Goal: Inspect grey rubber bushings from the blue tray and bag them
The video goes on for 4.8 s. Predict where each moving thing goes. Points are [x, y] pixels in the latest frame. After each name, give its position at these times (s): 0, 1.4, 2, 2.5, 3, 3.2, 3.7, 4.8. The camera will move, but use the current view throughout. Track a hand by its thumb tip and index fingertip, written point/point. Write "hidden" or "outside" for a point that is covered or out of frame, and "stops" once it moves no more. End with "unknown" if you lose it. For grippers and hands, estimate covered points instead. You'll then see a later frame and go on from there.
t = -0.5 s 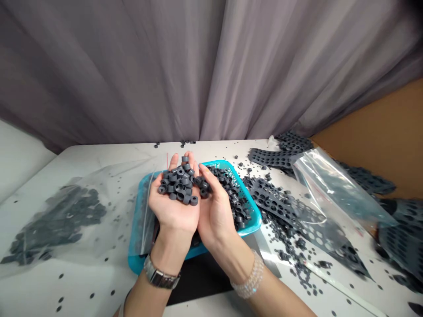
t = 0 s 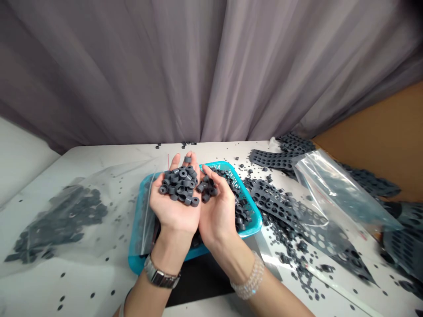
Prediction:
right hand: [215, 172]/[211, 166] [206, 171]/[208, 163] [214, 169]/[208, 168] [217, 179]/[215, 162] [203, 182]/[202, 165] [188, 183]/[197, 162] [211, 184]/[207, 166] [212, 181]/[208, 164]

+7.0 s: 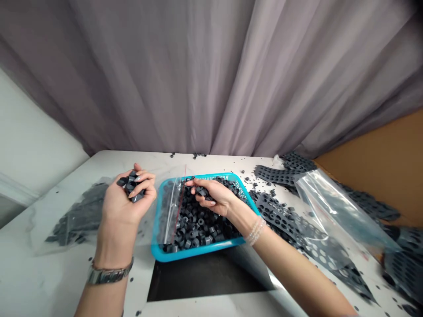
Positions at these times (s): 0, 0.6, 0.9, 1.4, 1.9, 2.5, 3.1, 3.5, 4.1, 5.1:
handful of grey rubber bushings: [131, 186] [93, 190] [72, 193] [73, 192] [43, 199] [5, 209] [177, 192] [187, 197] [193, 200] [193, 202]
small bunch of grey rubber bushings: [202, 192] [154, 186] hidden hidden hidden hidden hidden hidden hidden hidden
left hand: [138, 174]/[135, 165] [98, 177]/[89, 169] [76, 178]/[63, 170] [76, 179]/[67, 170] [47, 185]/[28, 175] [11, 190]/outside [176, 178]/[184, 160] [187, 181]/[196, 165] [192, 183]/[200, 169] [193, 183]/[201, 168]
right hand: [195, 182]/[191, 183] [131, 174]/[133, 179] unknown

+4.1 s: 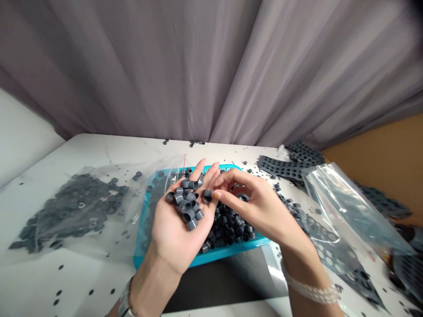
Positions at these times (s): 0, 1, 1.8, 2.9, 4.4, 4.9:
handful of grey rubber bushings: [188, 202] [187, 204] [195, 209] [195, 211] [206, 213] [200, 210]
left hand: [187, 180]/[198, 160] [188, 180]/[199, 160] [201, 186]/[212, 172] [200, 187]/[211, 174] [213, 189]/[232, 178] [205, 186]/[224, 177]
right hand: [217, 190]/[213, 192] [211, 198]/[211, 197] [270, 183]/[270, 175] [237, 175]/[238, 178] [233, 189]/[225, 195] [237, 190]/[229, 201]

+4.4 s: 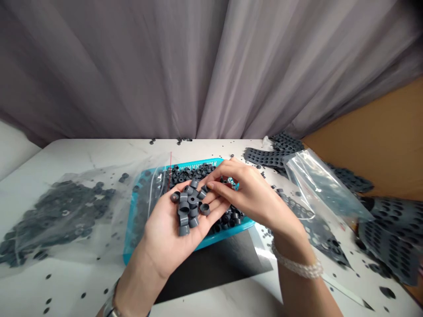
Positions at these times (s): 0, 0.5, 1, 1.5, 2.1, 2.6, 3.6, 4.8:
handful of grey rubber bushings: [189, 205] [185, 203] [184, 203] [181, 201] [174, 185] [183, 184] [184, 185] [188, 188]
left hand: [195, 181]/[213, 170] [188, 180]/[207, 170] [186, 179]/[202, 166] [186, 178]/[192, 170] [170, 177]/[176, 161] [165, 173]/[172, 159] [162, 177]/[174, 160] [174, 176]/[179, 162]
right hand: [212, 180]/[206, 186] [216, 180]/[209, 191] [221, 188]/[202, 186] [207, 194]/[194, 187] [181, 188]/[161, 184] [202, 174]/[200, 165] [200, 181]/[201, 163] [209, 170]/[212, 176]

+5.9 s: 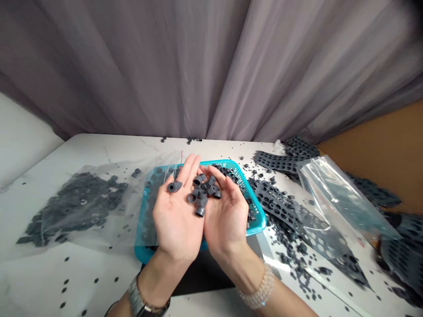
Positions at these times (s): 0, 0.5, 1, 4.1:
handful of grey rubber bushings: [203, 191] [202, 199] [199, 199] hidden
left hand: [173, 173]/[195, 155] [173, 176]/[199, 158] [159, 188]/[182, 151] unknown
right hand: [226, 178]/[216, 168] [219, 182]/[206, 172] [204, 183]/[198, 175] unknown

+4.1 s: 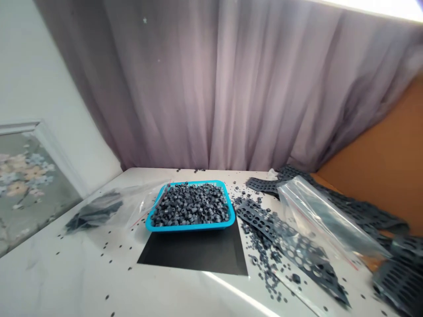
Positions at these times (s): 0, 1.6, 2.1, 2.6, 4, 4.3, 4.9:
handful of grey rubber bushings: hidden hidden hidden [199, 201] [176, 195] [179, 192] [182, 191]

